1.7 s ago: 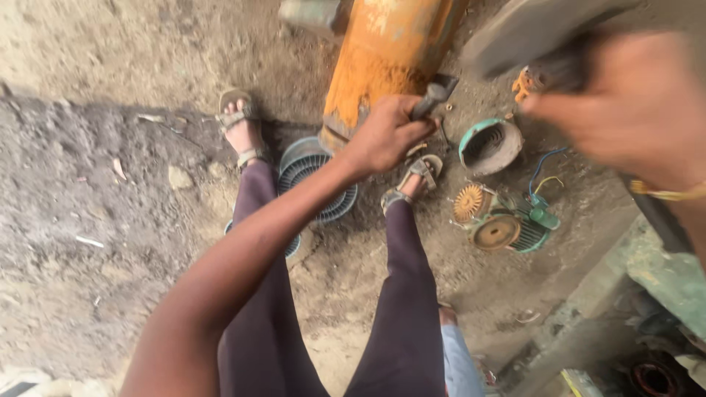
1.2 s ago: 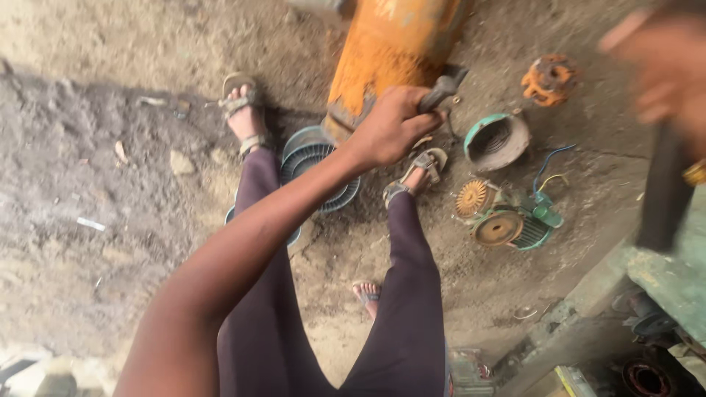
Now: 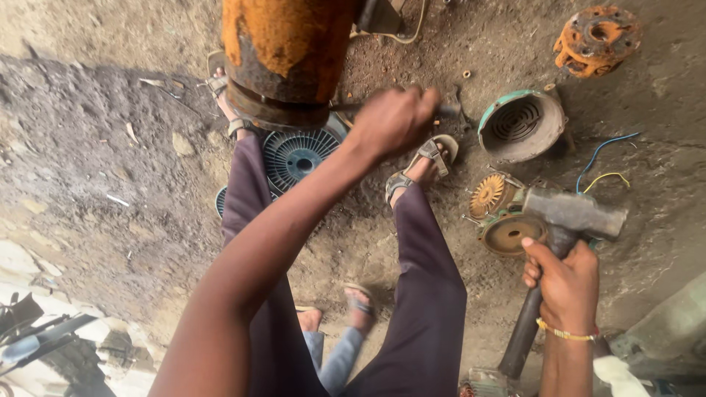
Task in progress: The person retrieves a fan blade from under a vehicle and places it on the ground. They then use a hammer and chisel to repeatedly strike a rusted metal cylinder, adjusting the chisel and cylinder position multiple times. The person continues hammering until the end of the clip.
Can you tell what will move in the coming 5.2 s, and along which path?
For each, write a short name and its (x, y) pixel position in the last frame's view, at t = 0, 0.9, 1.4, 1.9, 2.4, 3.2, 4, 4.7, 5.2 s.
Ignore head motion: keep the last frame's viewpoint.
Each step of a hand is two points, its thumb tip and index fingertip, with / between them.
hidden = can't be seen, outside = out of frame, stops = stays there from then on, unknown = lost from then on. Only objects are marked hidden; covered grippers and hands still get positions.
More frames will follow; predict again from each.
sledge hammer with black handle: (557, 248) (599, 83) (594, 74) (512, 108) (571, 170) (650, 129) (594, 179) (585, 189) (465, 131)
steel chisel: (395, 110) (387, 94) (392, 92) (391, 98) (394, 124) (403, 114) (399, 120) (292, 82) (274, 40)
left hand: (428, 107)/(423, 104) (413, 71)/(405, 79) (414, 68)/(407, 78) (411, 86)/(408, 85) (430, 115)/(421, 112) (433, 111)/(427, 102) (431, 115)/(422, 107) (315, 103)/(320, 91) (288, 49)/(277, 56)
right hand: (525, 241)/(539, 243) (535, 94)/(545, 114) (537, 80)/(548, 90) (512, 105)/(516, 113) (536, 171)/(549, 173) (592, 136)/(608, 157) (572, 176)/(576, 193) (525, 186)/(545, 191) (413, 149)/(437, 155)

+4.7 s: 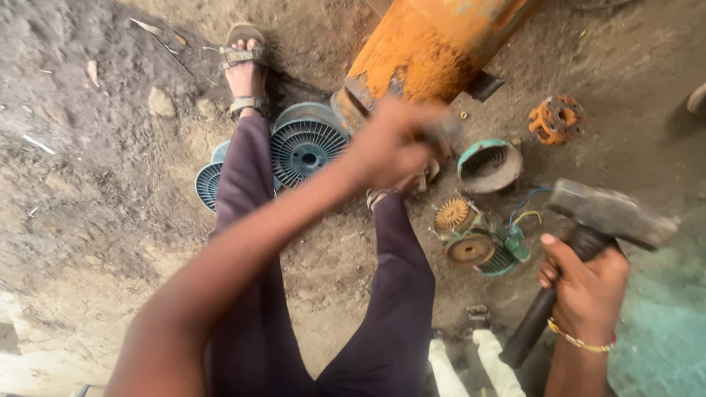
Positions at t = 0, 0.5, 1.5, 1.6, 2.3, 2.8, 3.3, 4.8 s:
sledge hammer with black handle: (585, 248) (575, 218) (616, 85) (610, 66) outside outside outside (404, 275)
steel chisel: (425, 132) (425, 99) (360, 38) (346, 18) (353, 22) (378, 27) (381, 28) (326, 179)
left hand: (441, 155)/(449, 148) (439, 113)/(417, 108) (382, 62)/(368, 61) (370, 34)/(348, 46) (370, 3)/(364, 26) (392, 8)/(388, 33) (394, 11)/(382, 41) (344, 180)/(338, 176)
right hand: (545, 237)/(557, 244) (525, 214)/(544, 224) (541, 112)/(565, 126) (539, 99)/(560, 113) (389, 2)/outside outside outside (391, 256)/(398, 249)

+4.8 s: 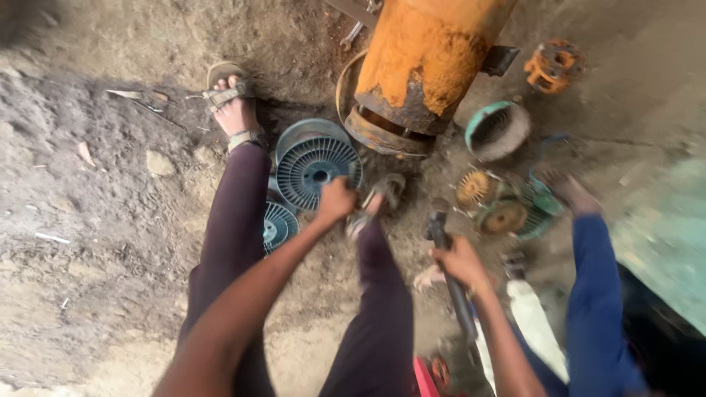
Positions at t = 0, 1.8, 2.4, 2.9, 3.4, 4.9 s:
steel chisel: (342, 190) (377, 118) stops
rusty round metal end cap: (386, 137) (382, 118) (392, 96) (394, 124) (400, 120) (403, 122)
right hand: (429, 247)/(434, 238) (447, 122)/(462, 115) (462, 100)/(481, 93) (453, 100)/(465, 100) (445, 106)/(454, 102) (430, 88)/(438, 82)

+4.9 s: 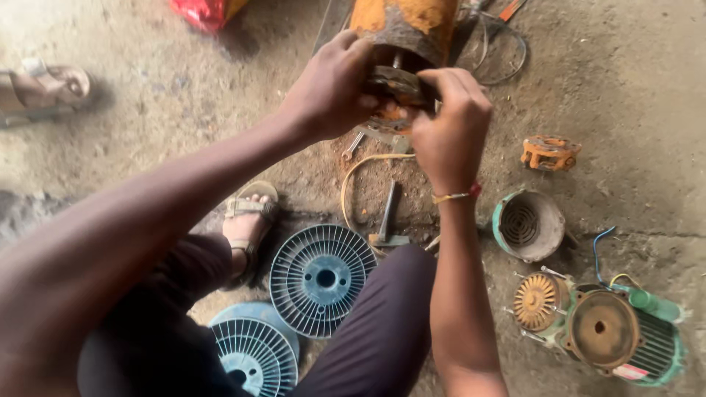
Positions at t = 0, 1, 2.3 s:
rusty round metal end cap: (395, 97) (400, 99) (386, 167)
left hand: (376, 92)/(375, 59) (384, 87)/(371, 70) (361, 146)/(341, 155)
right hand: (419, 94)/(422, 73) (418, 126)/(425, 115) (390, 184)/(407, 167)

